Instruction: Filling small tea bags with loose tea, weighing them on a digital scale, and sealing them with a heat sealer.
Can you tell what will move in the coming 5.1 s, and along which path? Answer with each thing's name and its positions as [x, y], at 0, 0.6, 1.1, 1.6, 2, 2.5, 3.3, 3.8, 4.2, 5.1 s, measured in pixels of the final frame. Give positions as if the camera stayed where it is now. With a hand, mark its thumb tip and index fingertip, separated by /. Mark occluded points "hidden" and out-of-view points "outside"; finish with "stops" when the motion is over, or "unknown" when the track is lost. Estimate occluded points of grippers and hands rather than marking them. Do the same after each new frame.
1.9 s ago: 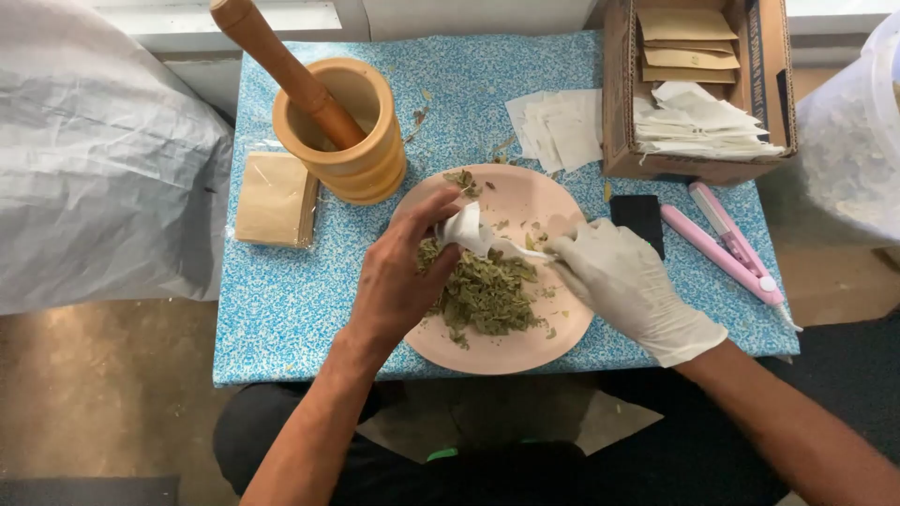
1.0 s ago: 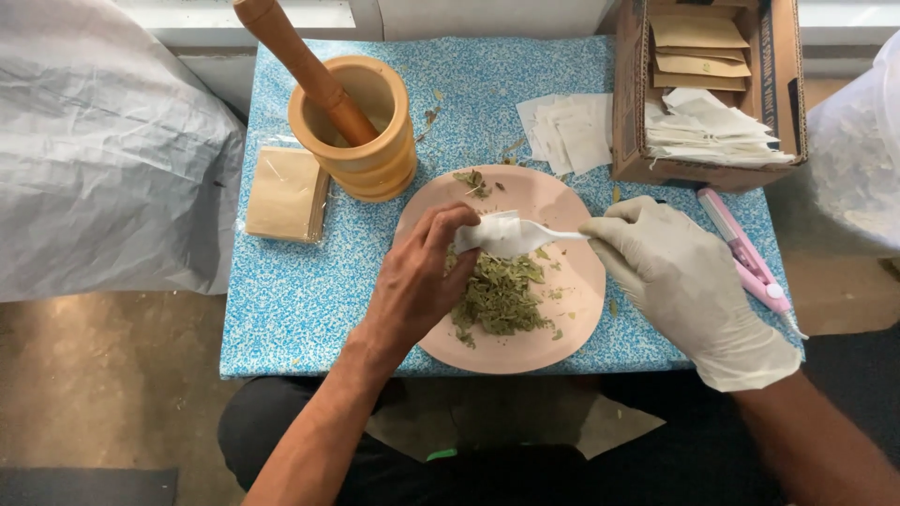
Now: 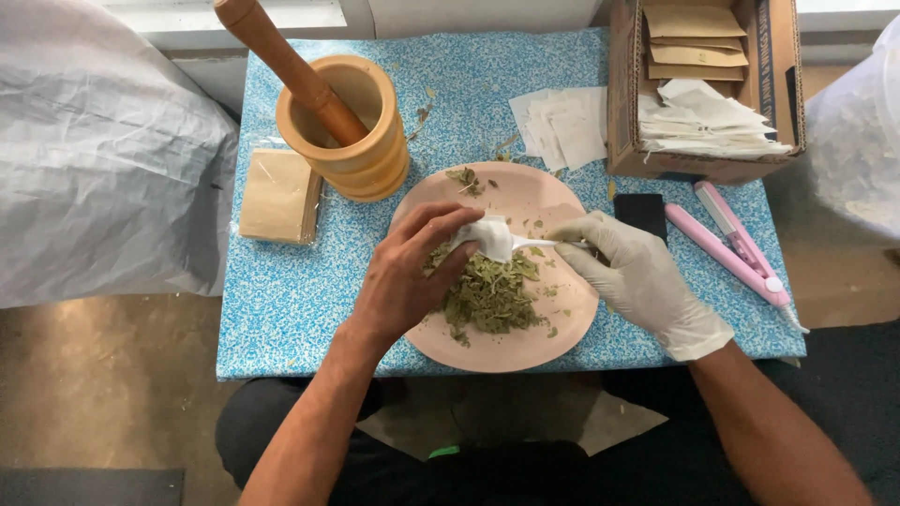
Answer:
small white tea bag: [487, 238] [493, 240] [486, 229] [492, 238] [485, 235] [460, 219] [486, 251] [486, 237] [473, 231] [517, 246]
white plastic spoon: [530, 243] [535, 242] [547, 233] [538, 242] [535, 240] [550, 231] [539, 251] [543, 243] [553, 233] [556, 248]
left hand: [469, 241]/[479, 212] [473, 246]/[487, 235] [456, 238]/[477, 218] [471, 245]/[482, 240] [464, 235]/[476, 224] [427, 222]/[446, 203] [475, 255]/[501, 226] [469, 245]/[470, 234] [458, 243]/[451, 233] [504, 255]/[492, 247]
right hand: [560, 244]/[549, 228] [562, 246]/[553, 228] [580, 240]/[571, 224] [567, 244]/[557, 231] [566, 246]/[557, 232] [583, 234]/[578, 217] [568, 253]/[559, 237] [570, 246]/[561, 233] [588, 236]/[582, 221] [542, 287]/[569, 184]

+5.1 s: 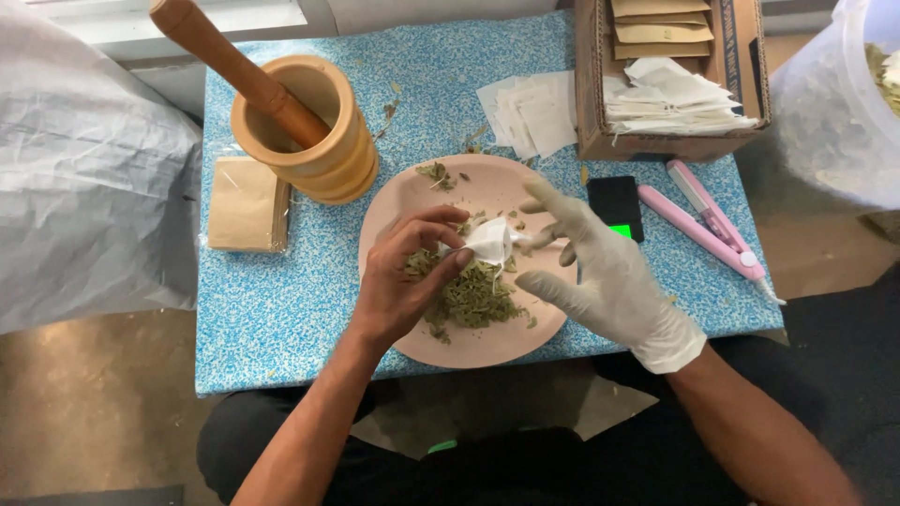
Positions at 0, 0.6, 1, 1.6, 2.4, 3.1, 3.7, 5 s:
small white tea bag: [488, 240] [557, 215] [613, 189] [624, 204] [624, 204] [624, 204] [627, 195] [446, 221]
left hand: [472, 251]/[460, 244] [472, 252]/[467, 219] [423, 228]/[425, 203] [421, 228]/[422, 207] [418, 228]/[421, 207] [411, 227]/[417, 206] [437, 245]/[442, 225] [435, 254]/[422, 223]
right hand: [512, 281]/[532, 174] [588, 220]/[590, 198] [640, 201]/[648, 187] [777, 166]/[768, 145] [694, 239]/[721, 187] [668, 232]/[654, 197] [652, 198]/[652, 197] [538, 248]/[542, 240]

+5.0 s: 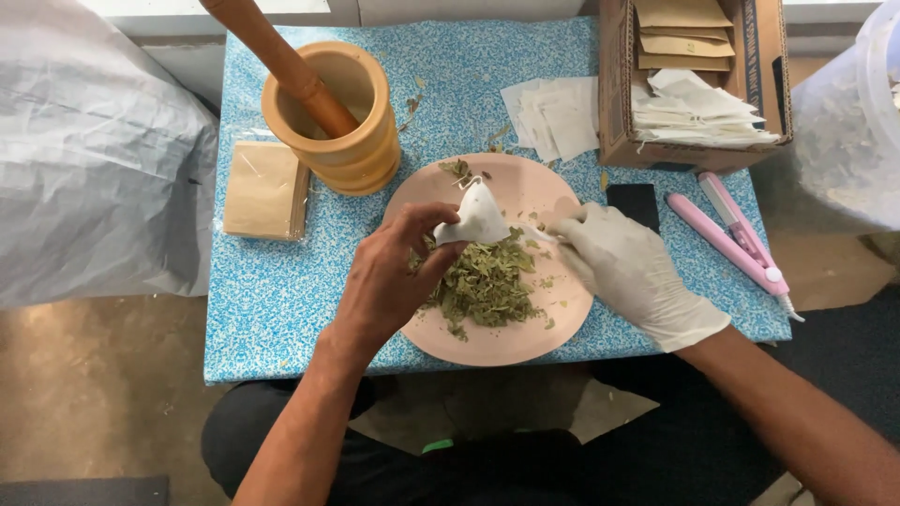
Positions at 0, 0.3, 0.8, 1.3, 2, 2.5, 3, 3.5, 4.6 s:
small white tea bag: [475, 216] [475, 221] [477, 227] [480, 229] [481, 235] [484, 237] [483, 243] [491, 242] [493, 248]
white plastic spoon: [541, 236] [576, 195] [572, 220] [568, 220] [558, 234] [546, 243] [522, 251] stops
left hand: [462, 248]/[452, 216] [455, 252]/[451, 222] [456, 249]/[456, 226] [456, 247]/[458, 225] [456, 250]/[467, 224] [451, 253]/[477, 204] [458, 241]/[485, 195] [469, 244]/[478, 213] [480, 247]/[480, 219]
right hand: [559, 248]/[562, 241] [606, 206]/[600, 185] [603, 235]/[587, 207] [604, 238]/[586, 207] [592, 245]/[576, 220] [575, 256]/[558, 234] [540, 258]/[524, 240] [546, 249]/[529, 237] [549, 257]/[530, 244]

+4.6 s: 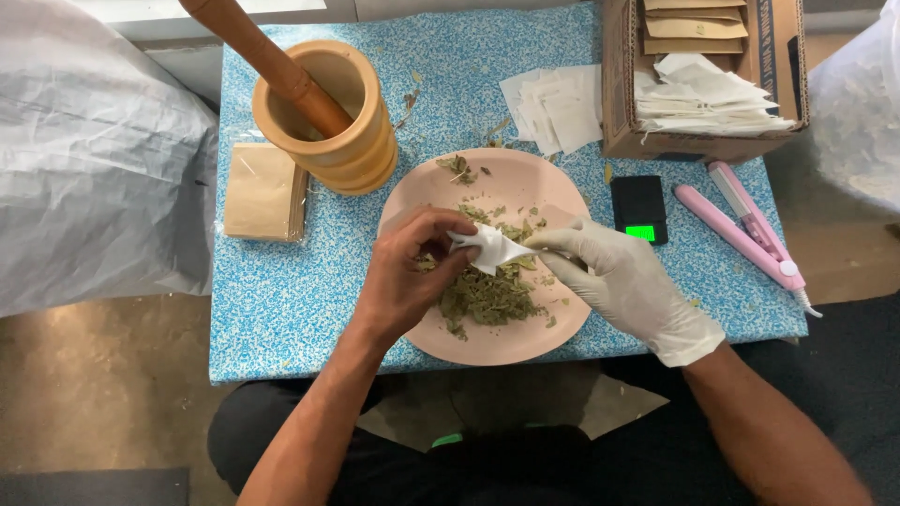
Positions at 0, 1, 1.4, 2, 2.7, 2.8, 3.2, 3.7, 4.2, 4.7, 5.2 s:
small white tea bag: [488, 247] [481, 240] [459, 230] [451, 218] [471, 227] [472, 232] [491, 228] [495, 219] [492, 214] [517, 209] [628, 191]
white plastic spoon: [526, 250] [533, 245] [546, 233] [550, 223] [535, 244] stops
left hand: [474, 246]/[473, 218] [458, 245]/[456, 226] [433, 231]/[440, 216] [426, 228]/[427, 213] [453, 239]/[477, 223] [458, 245]/[486, 225] [460, 238]/[499, 224] [466, 239]/[485, 225] [495, 260]/[485, 205] [484, 253]/[479, 196] [447, 229]/[444, 180]
right hand: [546, 256]/[527, 243] [555, 250]/[540, 235] [571, 239]/[555, 221] [570, 234]/[570, 227] [516, 239]/[502, 206] [512, 236]/[492, 203] [517, 220]/[500, 184] [524, 211]/[510, 193] [520, 229]/[518, 216] [531, 221]/[531, 209] [657, 184]/[648, 183]

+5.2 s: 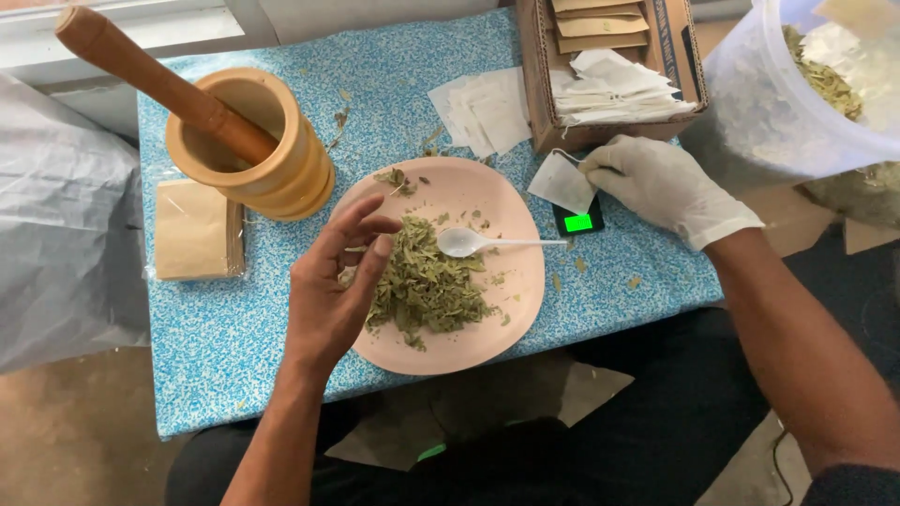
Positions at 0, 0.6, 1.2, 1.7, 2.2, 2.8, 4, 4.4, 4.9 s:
right hand: [588, 173]/[581, 172] [616, 168]/[616, 146] [612, 166]/[599, 158] [603, 169]/[602, 155] [607, 168]/[604, 156] [594, 181]/[592, 169] [574, 200]/[580, 184] stops

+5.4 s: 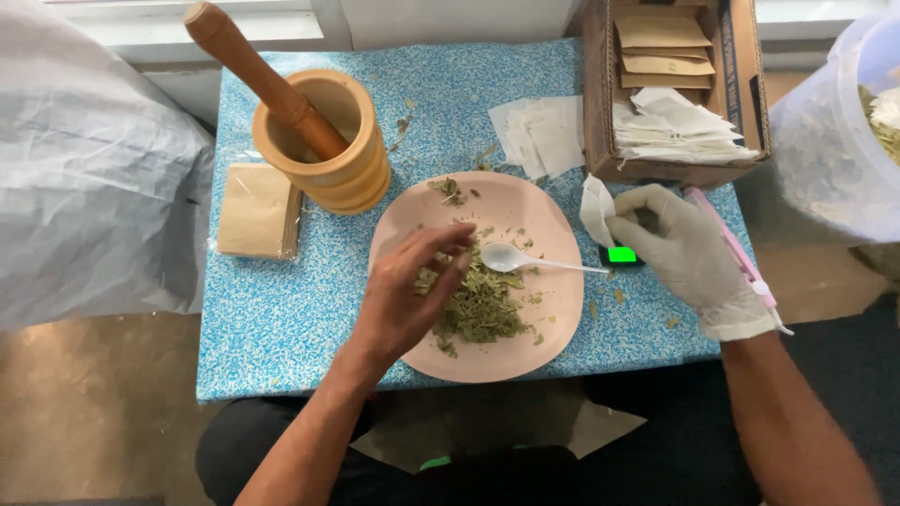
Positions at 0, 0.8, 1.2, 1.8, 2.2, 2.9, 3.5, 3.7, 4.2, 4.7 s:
small white tea bag: [599, 212] [445, 230] [443, 227] [445, 229] [447, 228] [466, 239] [467, 237] [467, 241] [466, 237] [457, 245]
white plastic spoon: [536, 261] [518, 259] [526, 258] [524, 234] [552, 195] [525, 214] [520, 222] [517, 229] [514, 234] [504, 241]
left hand: [466, 262]/[474, 228] [448, 254]/[443, 217] [437, 248]/[434, 210] [434, 253]/[435, 213] [434, 253]/[436, 210] [449, 261]/[455, 221] [452, 268]/[454, 206] [441, 255]/[448, 220] [431, 251]/[458, 231] [439, 250]/[438, 232]
right hand: [611, 221]/[614, 222] [532, 257]/[532, 234] [540, 267]/[547, 256] [549, 238]/[550, 227] [580, 190]/[569, 168] [554, 213]/[528, 191] [544, 230]/[523, 205] [533, 244]/[517, 217] [529, 238]/[511, 220] [517, 245]/[501, 228]

